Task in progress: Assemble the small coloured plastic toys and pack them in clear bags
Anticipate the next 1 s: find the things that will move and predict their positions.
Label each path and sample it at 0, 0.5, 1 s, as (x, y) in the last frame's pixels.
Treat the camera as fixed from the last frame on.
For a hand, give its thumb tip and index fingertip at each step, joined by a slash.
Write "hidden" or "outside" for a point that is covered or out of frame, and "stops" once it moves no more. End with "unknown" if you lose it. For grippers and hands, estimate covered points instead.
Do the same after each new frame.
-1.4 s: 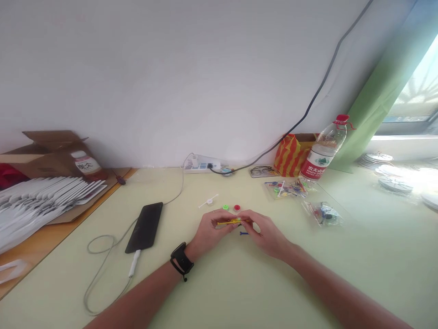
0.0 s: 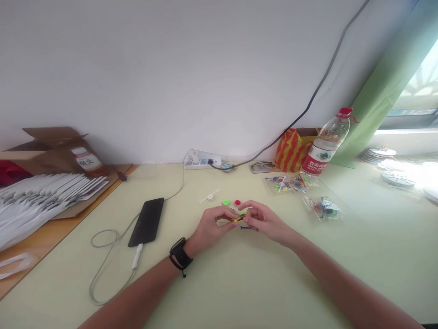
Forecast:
yellow plastic spinner arrow: (240, 218) (242, 227) (236, 211)
left hand: (240, 225)/(239, 221) (243, 227)/(242, 220) (236, 217)/(235, 211)
right hand: (242, 217)/(240, 212) (245, 209)/(244, 196) (247, 213)/(249, 226)

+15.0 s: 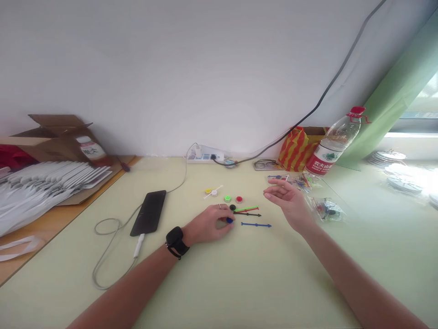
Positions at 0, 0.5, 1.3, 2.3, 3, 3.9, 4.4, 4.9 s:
blue plastic spinner arrow: (256, 225) (256, 225) (256, 225) (251, 226) (249, 216) (239, 219) (236, 217) (215, 200)
blue round spinner base: (229, 220) (229, 220) (229, 221) (231, 218) (232, 210) (239, 218) (238, 216) hidden
left hand: (232, 227)/(236, 224) (232, 227)/(236, 224) (232, 227)/(236, 224) (234, 223)/(239, 221) (238, 217)/(237, 210) (244, 224)/(246, 216) (240, 218)/(242, 216) (217, 199)/(219, 201)
right hand: (267, 195)/(269, 183) (268, 196)/(269, 186) (267, 196)/(269, 188) (254, 222)/(255, 224) (252, 216)/(253, 220) (247, 216)/(244, 218) (247, 215)/(245, 215) (265, 204)/(261, 199)

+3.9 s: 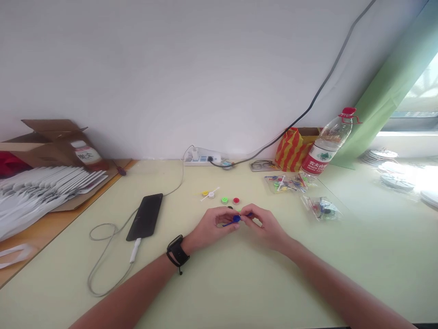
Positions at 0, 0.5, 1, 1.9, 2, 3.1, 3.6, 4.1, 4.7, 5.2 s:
blue plastic spinner arrow: (234, 221) (232, 219) (211, 203) (210, 207) stops
blue round spinner base: (236, 219) (234, 218) hidden hidden hidden (209, 203) stops
left hand: (240, 226)/(243, 217) (236, 220)/(239, 218) (214, 201)/(216, 203) (221, 209)/(227, 205) (227, 212)/(231, 207) unknown
right hand: (243, 217)/(240, 219) (243, 216)/(242, 216) (262, 205)/(258, 200) (270, 191)/(270, 188) (269, 193)/(270, 197) (258, 208)/(255, 208) (255, 213)/(250, 213) unknown

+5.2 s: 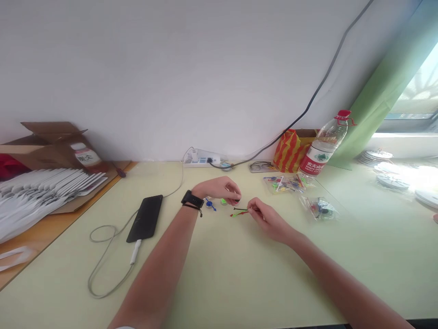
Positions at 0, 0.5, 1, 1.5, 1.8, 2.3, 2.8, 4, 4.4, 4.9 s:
black plastic spinner arrow: (244, 209) (248, 201) (249, 203) (252, 199) (249, 196) (248, 195) (211, 165) (224, 207) stops
black round spinner base: (234, 206) (240, 204) (247, 201) (248, 196) (249, 193) (247, 194) (211, 165) (224, 203) stops
green plastic spinner arrow: (241, 213) (241, 213) (241, 213) (241, 213) (241, 213) (241, 213) (241, 213) (240, 211) (245, 208) (248, 193)
green round spinner base: (223, 202) (223, 202) (223, 202) (223, 202) (223, 202) (223, 202) (223, 202) (245, 205) (246, 204) hidden
left hand: (244, 202)/(241, 202) (254, 210)/(253, 210) (251, 212)/(250, 205) (254, 206)/(253, 203) (249, 198)/(250, 193) (247, 197)/(246, 192) (209, 167)/(211, 163) (226, 199)/(230, 198) (243, 202)/(247, 201) (253, 201)/(251, 196)
right hand: (251, 211)/(250, 215) (254, 205)/(251, 204) (254, 205)/(252, 202) (258, 200)/(257, 197) (259, 199)/(259, 188) (260, 199)/(265, 220) (244, 218)/(237, 207) (250, 215)/(249, 219) (255, 213)/(257, 216) (257, 192)/(257, 197)

